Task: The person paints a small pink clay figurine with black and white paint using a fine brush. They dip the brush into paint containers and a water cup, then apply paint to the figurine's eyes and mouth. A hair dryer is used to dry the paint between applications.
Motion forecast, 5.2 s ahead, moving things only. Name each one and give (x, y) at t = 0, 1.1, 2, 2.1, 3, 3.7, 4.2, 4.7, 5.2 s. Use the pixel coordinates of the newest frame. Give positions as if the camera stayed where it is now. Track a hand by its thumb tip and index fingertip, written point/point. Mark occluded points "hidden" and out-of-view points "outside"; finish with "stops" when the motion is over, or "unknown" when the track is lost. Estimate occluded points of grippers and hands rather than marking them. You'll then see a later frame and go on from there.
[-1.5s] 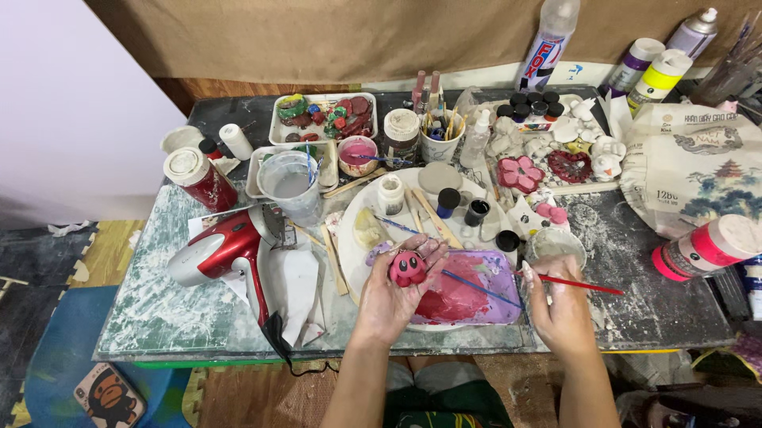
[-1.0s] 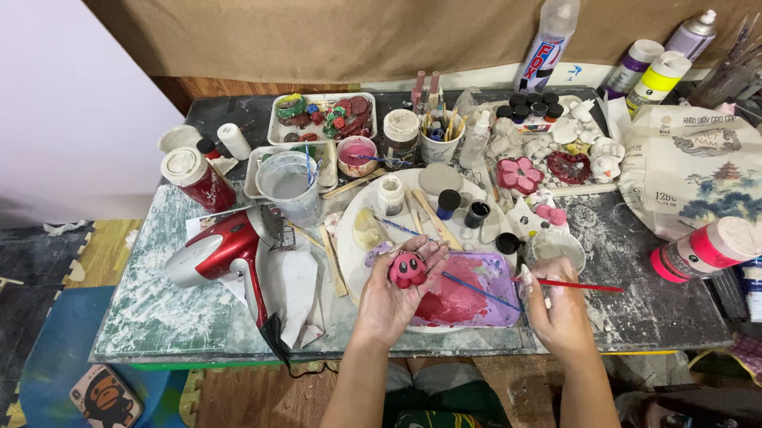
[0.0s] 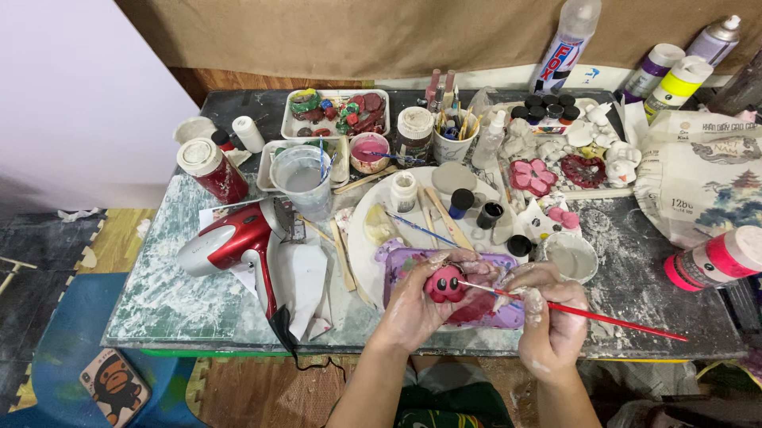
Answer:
long red fine paintbrush: (573, 311) (570, 311) (569, 308) (569, 306) (571, 287) (580, 322) (569, 322) stops
right hand: (528, 294)/(541, 291) (523, 294)/(535, 296) (524, 291)/(534, 292) (524, 290)/(534, 290) (532, 284)/(535, 279) (510, 298)/(523, 296) (503, 296)/(514, 299) stops

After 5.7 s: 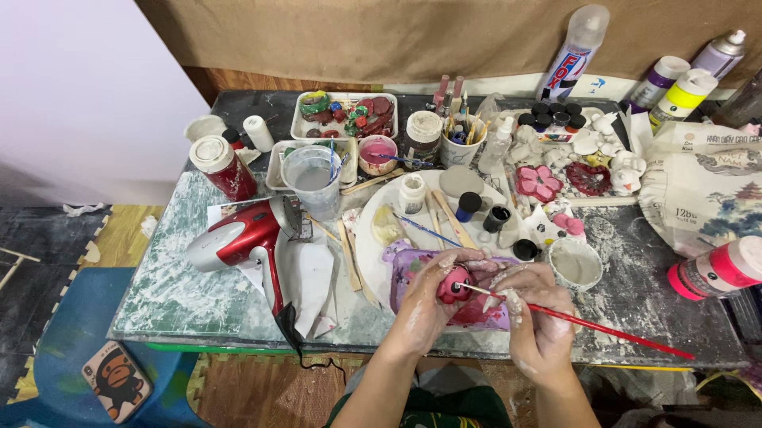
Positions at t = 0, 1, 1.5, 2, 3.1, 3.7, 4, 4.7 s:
right hand: (507, 294)/(513, 300) (515, 298)/(532, 299) (506, 298)/(518, 299) (506, 296)/(513, 297) (516, 297)/(533, 295) (512, 296)/(527, 296) stops

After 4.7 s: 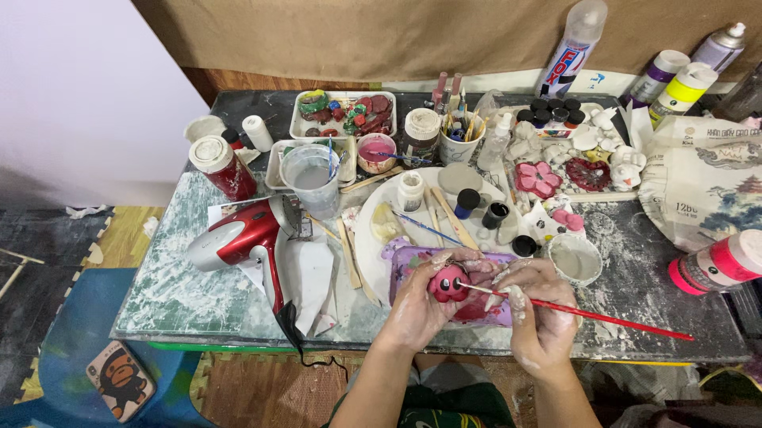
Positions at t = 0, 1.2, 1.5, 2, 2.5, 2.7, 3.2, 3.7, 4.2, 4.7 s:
long red fine paintbrush: (575, 311) (561, 359) (560, 358) (559, 355) (565, 358) (569, 358) (569, 353) stops
right hand: (513, 291)/(525, 295) (499, 308)/(509, 312) (500, 312)/(518, 312) (500, 310)/(510, 311) (502, 308)/(513, 311) (503, 307)/(515, 310) (503, 307)/(508, 316) (499, 307)/(508, 311) (503, 307)/(509, 312) (503, 308)/(515, 307)

